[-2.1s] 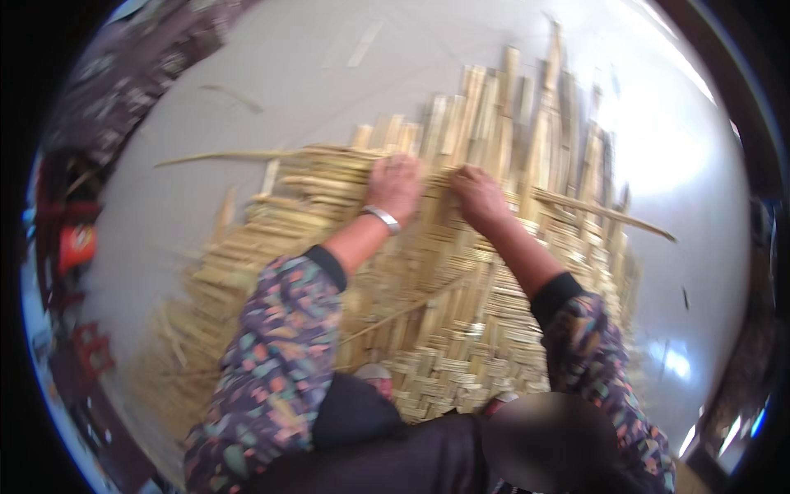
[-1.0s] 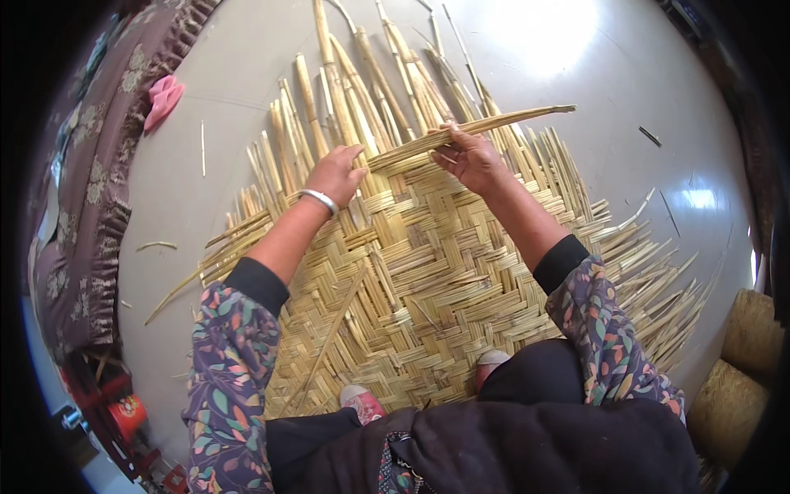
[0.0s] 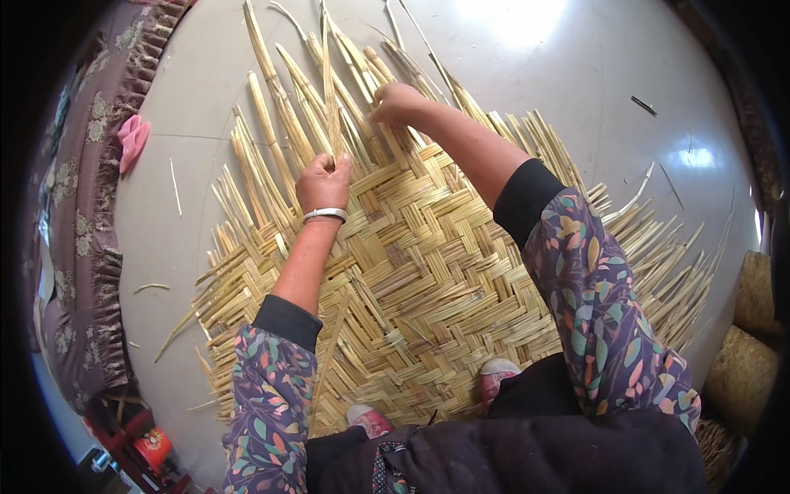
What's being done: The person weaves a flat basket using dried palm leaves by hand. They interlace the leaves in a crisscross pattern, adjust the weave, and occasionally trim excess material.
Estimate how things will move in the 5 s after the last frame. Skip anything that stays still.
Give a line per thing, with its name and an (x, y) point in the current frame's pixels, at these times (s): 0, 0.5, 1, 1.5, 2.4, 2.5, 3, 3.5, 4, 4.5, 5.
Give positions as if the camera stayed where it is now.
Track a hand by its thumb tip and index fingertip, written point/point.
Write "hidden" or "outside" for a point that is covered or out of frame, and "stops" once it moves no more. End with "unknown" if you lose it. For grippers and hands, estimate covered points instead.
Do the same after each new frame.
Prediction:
flat dried palm leaf strip: (331, 99) (324, 100) (298, 105) (395, 99) (437, 122) (438, 120) (434, 118) (432, 119) (437, 112) (442, 118) (439, 124)
left hand: (348, 154)/(333, 178) (344, 155)/(331, 179) (340, 156)/(332, 177) (356, 163)/(352, 168) (355, 176)/(346, 165) (357, 176)/(348, 164) (351, 171)/(342, 164) (358, 174)/(344, 168) (363, 169)/(353, 154) (366, 165)/(357, 165) (368, 198)/(355, 170)
right hand: (371, 118)/(377, 114) (367, 128)/(378, 127) (362, 136)/(367, 129) (375, 121)/(374, 117) (423, 131)/(418, 123) (426, 135)/(424, 128) (419, 135)/(417, 127) (411, 140)/(419, 131) (412, 139)/(414, 134) (409, 144)/(417, 141) (404, 155)/(420, 146)

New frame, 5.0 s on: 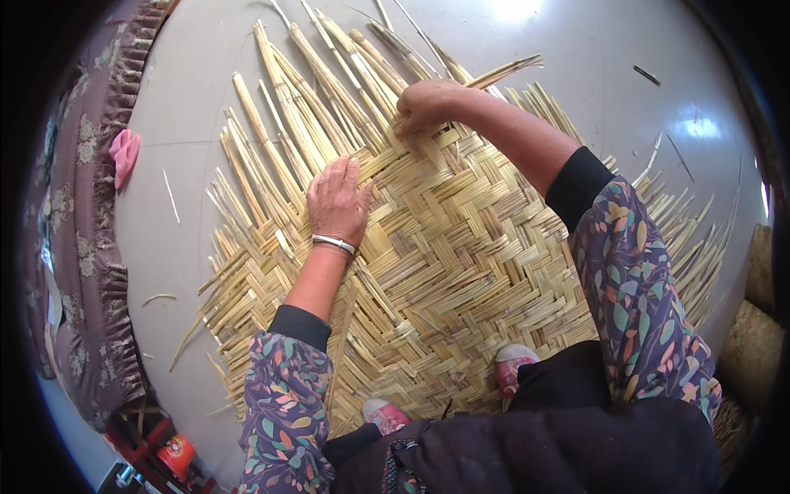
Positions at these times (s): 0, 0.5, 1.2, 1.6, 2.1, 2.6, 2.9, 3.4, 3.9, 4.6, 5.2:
flat dried palm leaf strip: (438, 104) (449, 108) (462, 100) (376, 58) (355, 64) (360, 73) (422, 79) (425, 82) (427, 77) (433, 64) (433, 63)
left hand: (370, 186)/(354, 159) (374, 186)/(363, 163) (418, 123)/(408, 123) (395, 112)/(385, 126) (390, 111)/(386, 125) (401, 124)/(395, 123) (403, 126)/(399, 121) (403, 133)/(394, 125) (401, 129)/(393, 120) stops
right hand: (404, 138)/(420, 128) (410, 142)/(421, 130) (456, 96)/(455, 87) (406, 65)/(421, 66) (386, 69)/(386, 64) (385, 74)/(382, 66) (393, 81)/(389, 72) (409, 93)/(416, 81) (419, 56)/(434, 50) (455, 25)/(442, 46) (451, 45)/(442, 44)

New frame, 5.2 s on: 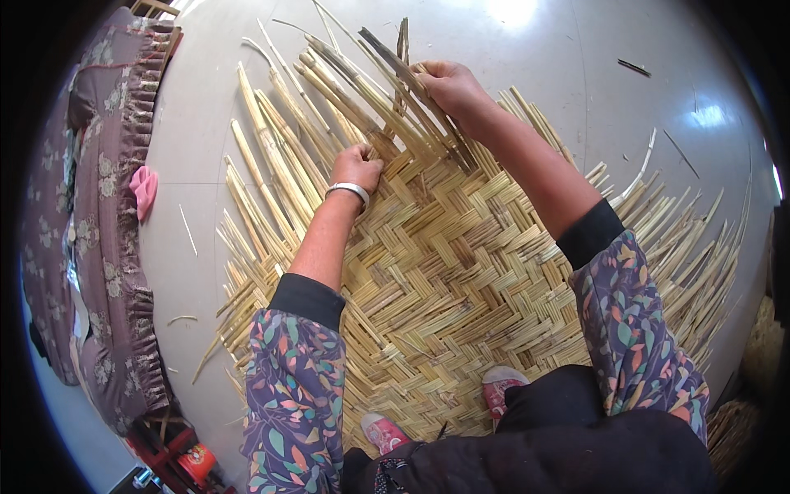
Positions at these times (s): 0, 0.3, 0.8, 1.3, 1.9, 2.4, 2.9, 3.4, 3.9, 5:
flat dried palm leaf strip: (400, 96) (401, 98) (404, 113) (410, 127) (428, 136) (423, 133) (414, 127) (413, 124) (422, 133) (411, 152)
left hand: (377, 161)/(371, 152) (377, 161)/(375, 154) (385, 158)/(378, 147) (368, 167)/(361, 144) (402, 183)/(379, 162) (377, 130)/(368, 133) (371, 142)/(364, 132) (380, 141)/(367, 134) (374, 148)/(355, 128) (388, 210)/(355, 186)
right hand: (408, 78)/(402, 77) (409, 77)/(405, 80) (409, 81)/(415, 82) (431, 108)/(437, 110) (465, 117)/(455, 115) (455, 108)/(460, 111) (450, 95)/(449, 97) (447, 97)/(443, 93) (449, 104)/(457, 112) (383, 183)/(361, 167)

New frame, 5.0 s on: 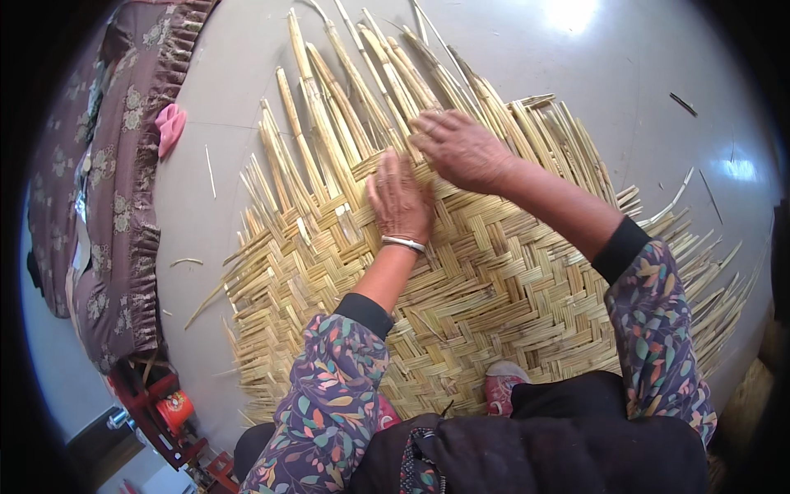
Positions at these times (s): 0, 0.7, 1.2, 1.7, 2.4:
long thin dried palm leaf strip: (241, 269) (241, 269) (227, 278) (226, 279) (218, 303)
left hand: (432, 182)/(403, 151) (393, 213)/(385, 196) (243, 270)/(243, 270) (242, 267)/(239, 266) (236, 279)/(233, 276)
right hand: (434, 153)/(414, 132) (425, 184)/(418, 145) (440, 180)/(433, 140) unknown

